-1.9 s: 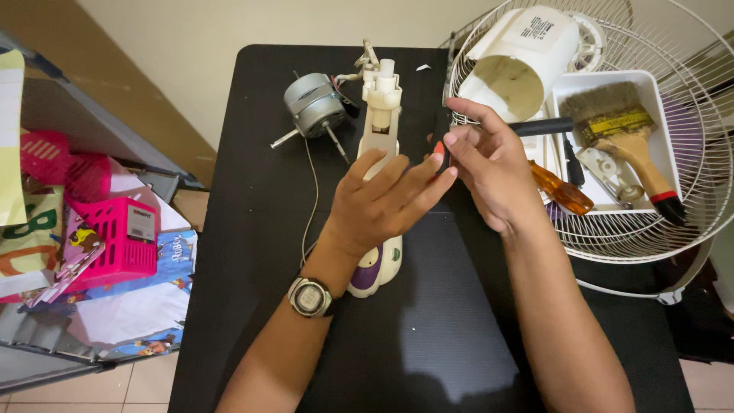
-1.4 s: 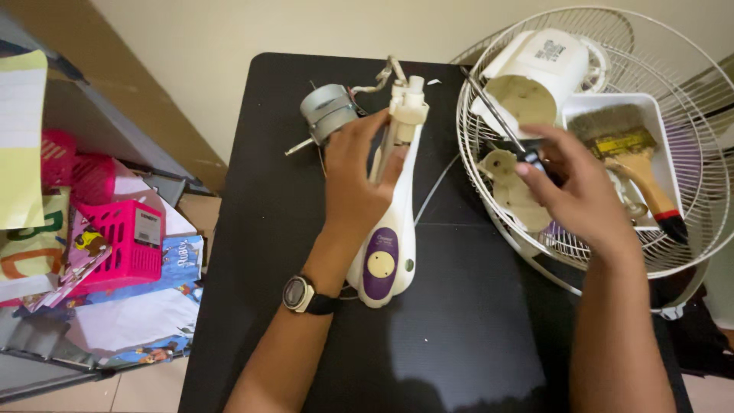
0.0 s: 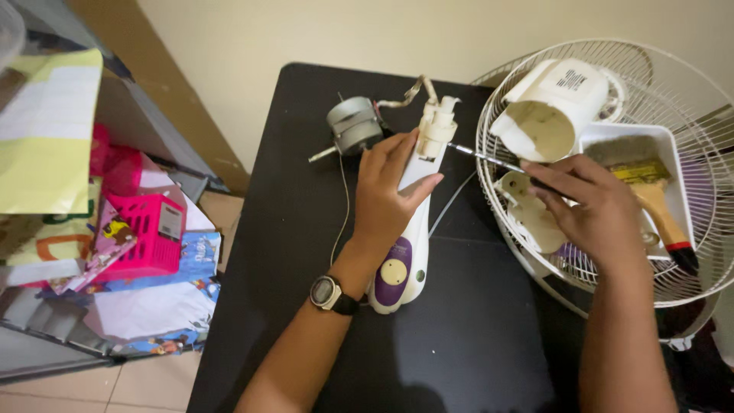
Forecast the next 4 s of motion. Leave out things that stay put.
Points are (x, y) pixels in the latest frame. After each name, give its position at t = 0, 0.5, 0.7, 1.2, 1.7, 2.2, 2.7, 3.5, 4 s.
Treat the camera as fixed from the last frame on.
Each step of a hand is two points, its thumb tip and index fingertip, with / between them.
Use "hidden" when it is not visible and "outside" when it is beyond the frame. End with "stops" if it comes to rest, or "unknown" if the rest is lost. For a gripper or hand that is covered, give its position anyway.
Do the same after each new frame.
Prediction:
red and black screwdriver: (518, 170) (528, 166) (527, 168) (523, 169) (526, 165) (526, 156) stops
right hand: (530, 193)/(528, 165) (547, 186)/(526, 161) (537, 181)/(527, 162) (537, 184)/(536, 169) (533, 178)/(534, 159) (538, 163)/(529, 149) (521, 173)/(531, 157) (545, 169)/(519, 151) (535, 171)/(527, 156)

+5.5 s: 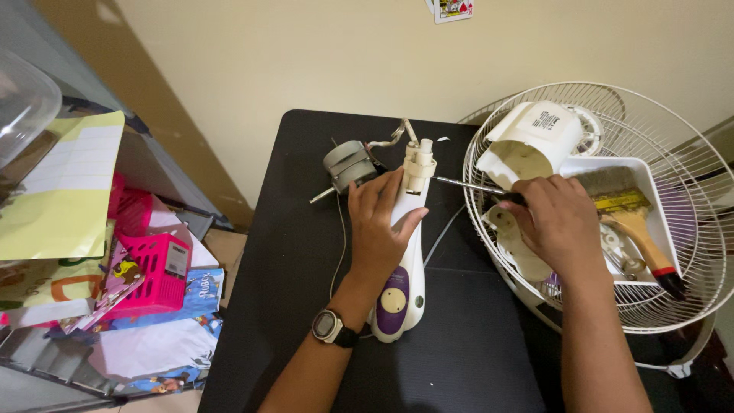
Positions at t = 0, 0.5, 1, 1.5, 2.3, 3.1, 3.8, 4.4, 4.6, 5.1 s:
right hand: (500, 203)/(514, 190) (518, 201)/(507, 186) (509, 205)/(508, 193) (522, 199)/(507, 186) (494, 194)/(496, 186) (484, 193)/(478, 186) (472, 196)/(480, 190) (477, 187)/(473, 180) (484, 190)/(469, 179) (462, 186)/(466, 184)

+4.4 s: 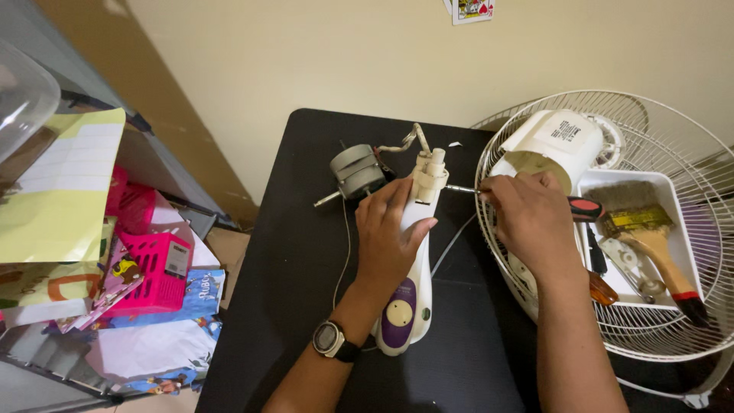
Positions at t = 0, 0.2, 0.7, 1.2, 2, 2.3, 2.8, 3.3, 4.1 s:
right hand: (489, 195)/(485, 189) (496, 199)/(481, 188) (474, 194)/(478, 193) (466, 198)/(472, 193) (471, 194)/(465, 186) (471, 193)/(468, 189) (473, 199)/(471, 191) (481, 204)/(465, 189) (478, 191)/(466, 186)

